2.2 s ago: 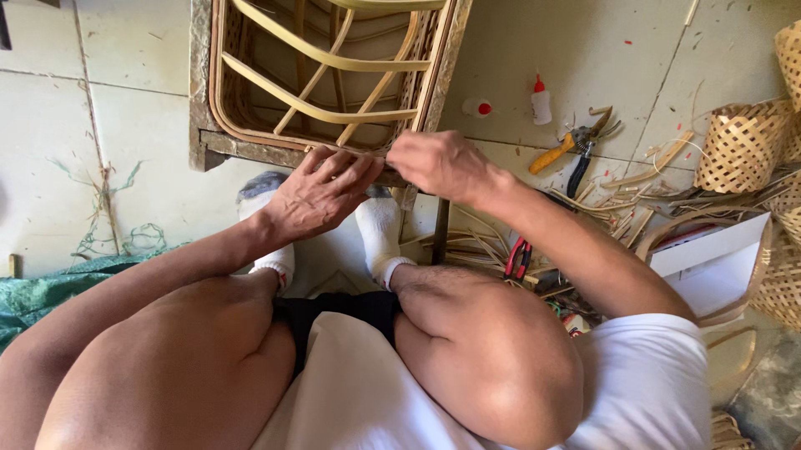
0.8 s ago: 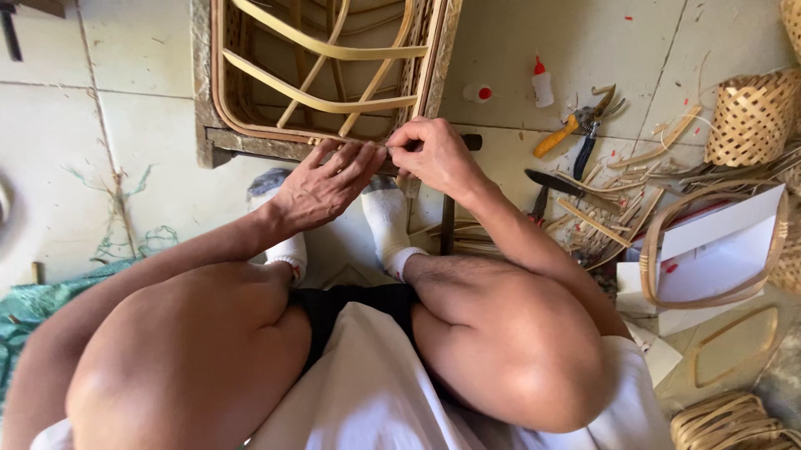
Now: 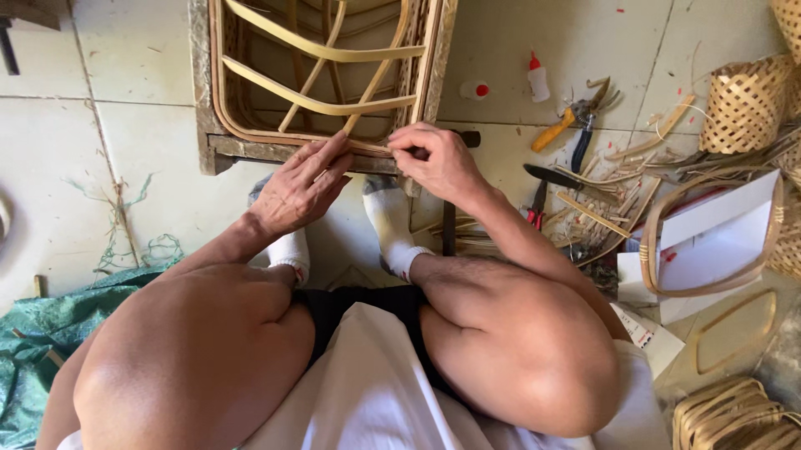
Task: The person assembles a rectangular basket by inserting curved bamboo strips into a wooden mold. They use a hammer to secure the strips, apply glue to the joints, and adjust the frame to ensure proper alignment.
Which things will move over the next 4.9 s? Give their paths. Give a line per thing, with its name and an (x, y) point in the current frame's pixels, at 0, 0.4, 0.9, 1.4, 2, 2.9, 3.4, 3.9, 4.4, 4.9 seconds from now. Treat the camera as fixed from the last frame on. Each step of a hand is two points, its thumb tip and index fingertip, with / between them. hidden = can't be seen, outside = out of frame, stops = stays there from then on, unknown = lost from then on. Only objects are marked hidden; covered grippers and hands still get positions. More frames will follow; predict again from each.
left hand: (341, 179)/(348, 154) (336, 202)/(333, 188) (346, 145)/(352, 171) (336, 142)/(350, 173) (335, 143)/(351, 174) (334, 148)/(350, 174) (330, 143)/(348, 169) (336, 147)/(348, 176) (331, 163)/(350, 179) (343, 148)/(353, 172)
right hand: (397, 154)/(392, 146) (380, 146)/(384, 141) (370, 142)/(377, 137) (372, 146)/(376, 141) (361, 153)/(356, 148) (360, 153)/(350, 144) (360, 151)/(359, 152) (368, 155)/(363, 149) (372, 158)/(370, 156) (367, 156)/(365, 150)

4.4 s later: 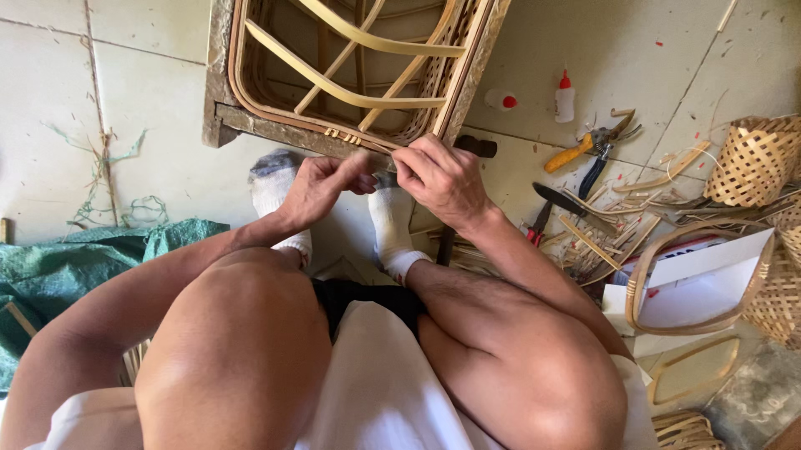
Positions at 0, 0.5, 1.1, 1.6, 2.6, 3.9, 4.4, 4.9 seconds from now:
small glue bottle with red nozzle: (501, 100) (501, 100) (501, 100) (501, 100) (501, 100) (501, 100) (485, 167) (458, 168)
left hand: (356, 157)/(370, 174) (375, 146)/(376, 169) (378, 145)/(372, 168) (375, 144)/(358, 199) (401, 153)/(391, 176) (397, 158)/(388, 180) (390, 155)/(388, 182) (390, 154)/(392, 181)
right hand: (401, 160)/(401, 159) (398, 158)/(398, 152) (408, 161)/(407, 155) (427, 178)/(412, 158) (451, 167)/(442, 154) (494, 120)/(522, 101) (480, 180)/(492, 154) (459, 185)/(466, 150)

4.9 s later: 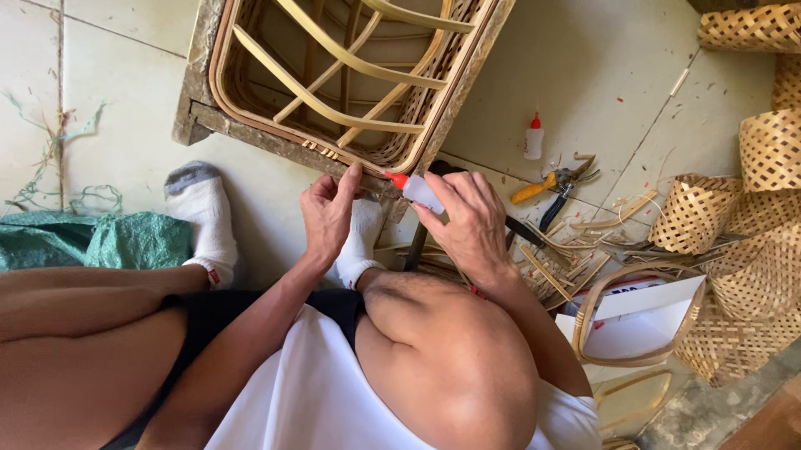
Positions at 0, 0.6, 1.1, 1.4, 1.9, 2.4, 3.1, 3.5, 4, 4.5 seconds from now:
small glue bottle with red nozzle: (419, 191) (409, 189) (389, 178) (382, 174) (450, 170) (427, 199) (425, 209) (451, 157) (471, 147) (482, 110)
right hand: (419, 207)/(429, 174) (415, 204)/(418, 177) (395, 193)/(397, 165) (392, 189)/(391, 162) (443, 188)/(461, 158) (424, 201)/(419, 210) (426, 204)/(417, 213) (450, 155)/(439, 172) (470, 150)/(458, 149) (487, 105)/(472, 126)

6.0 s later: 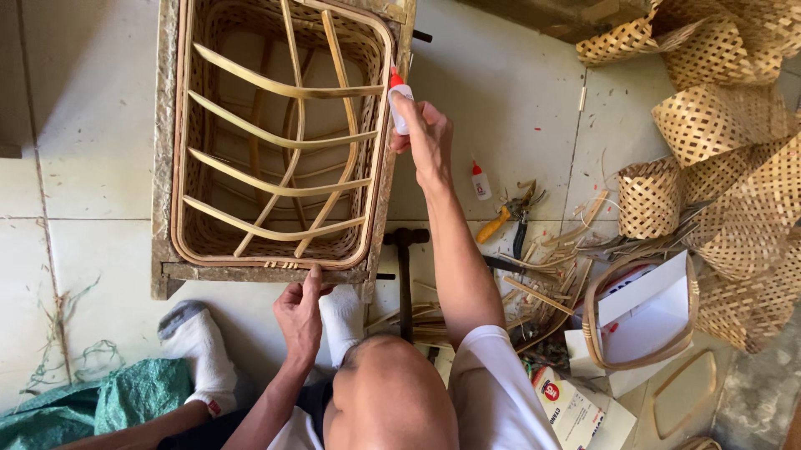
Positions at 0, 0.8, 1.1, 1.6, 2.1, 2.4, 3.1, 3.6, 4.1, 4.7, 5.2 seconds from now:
small glue bottle with red nozzle: (400, 104) (400, 19) (396, 14) (396, 19) (368, 6) (367, 6) outside outside outside outside outside
left hand: (314, 273)/(324, 289) (316, 269)/(319, 297) (316, 269)/(323, 293) (317, 268)/(317, 300) (317, 268)/(316, 300) (317, 268)/(319, 298) (315, 267)/(318, 293) (318, 266)/(321, 293) (320, 267)/(325, 287) (313, 263)/(321, 279) (297, 260)/(308, 279)
right hand: (402, 96)/(402, 121) (400, 43)/(411, 2) (394, 37)/outside (393, 39)/(401, 7) (369, 24)/outside (371, 25)/outside (313, 3)/outside outside outside outside outside

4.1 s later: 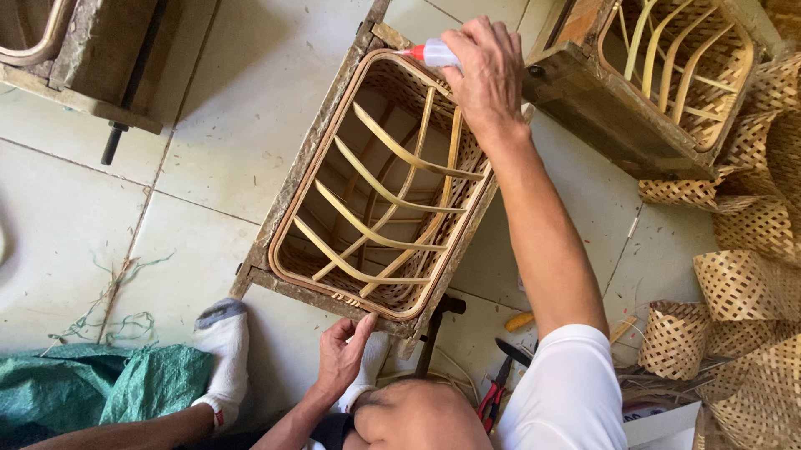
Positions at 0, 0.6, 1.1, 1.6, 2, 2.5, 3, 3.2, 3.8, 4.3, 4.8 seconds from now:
small glue bottle with red nozzle: (437, 54) (423, 56) (396, 59) (392, 61) (363, 110) (381, 81) (384, 77) (357, 144) (333, 161) (340, 155) (305, 210)
left hand: (371, 319)/(366, 340) (363, 313)/(363, 329) (351, 306)/(353, 326) (316, 297)/(324, 311) (293, 287)/(304, 299) (293, 290)/(304, 301) (294, 289)/(302, 300) (290, 285)/(298, 294) (288, 285)/(295, 294) stops
right hand: (444, 63)/(447, 40) (429, 58)/(431, 39) (422, 42)/(398, 34) (399, 54)/(388, 48) (375, 90)/(361, 90) (395, 61)/(378, 59) (403, 63)/(389, 59) (366, 133)/(356, 127) (342, 146)/(332, 141) (352, 135)/(342, 135) (318, 200)/(300, 193)

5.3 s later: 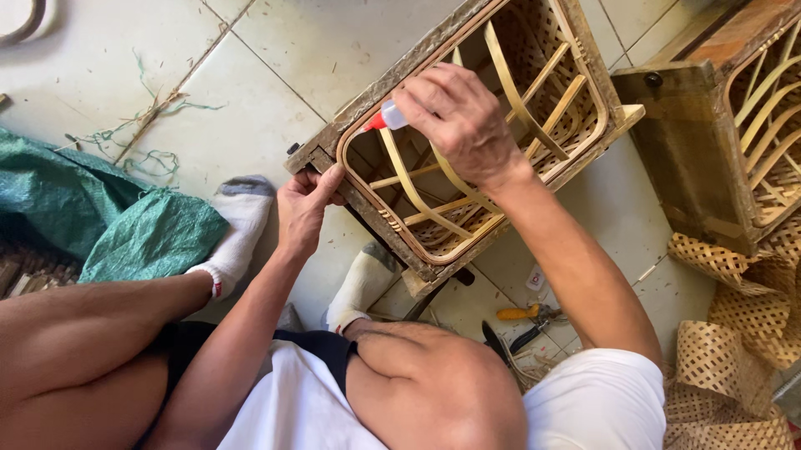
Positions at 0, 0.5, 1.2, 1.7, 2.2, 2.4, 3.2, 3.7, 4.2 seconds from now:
small glue bottle with red nozzle: (393, 115) (416, 123) (403, 202) (421, 226) (428, 246) (432, 257) (456, 275) (457, 287) (478, 289)
left hand: (336, 171)/(332, 185) (328, 166)/(332, 182) (344, 172)/(342, 178) (346, 171)/(344, 178) (351, 173)/(343, 183) (351, 175)/(344, 185) (394, 221)/(378, 230) (410, 234)/(382, 240) (420, 251)/(391, 253)
right hand: (407, 107)/(399, 89) (428, 126)/(428, 104) (399, 216)/(411, 192) (419, 239)/(432, 219) (421, 255)/(435, 238) (427, 266)/(443, 248) (450, 286)/(467, 268) (454, 299)/(470, 280) (475, 300)/(491, 284)

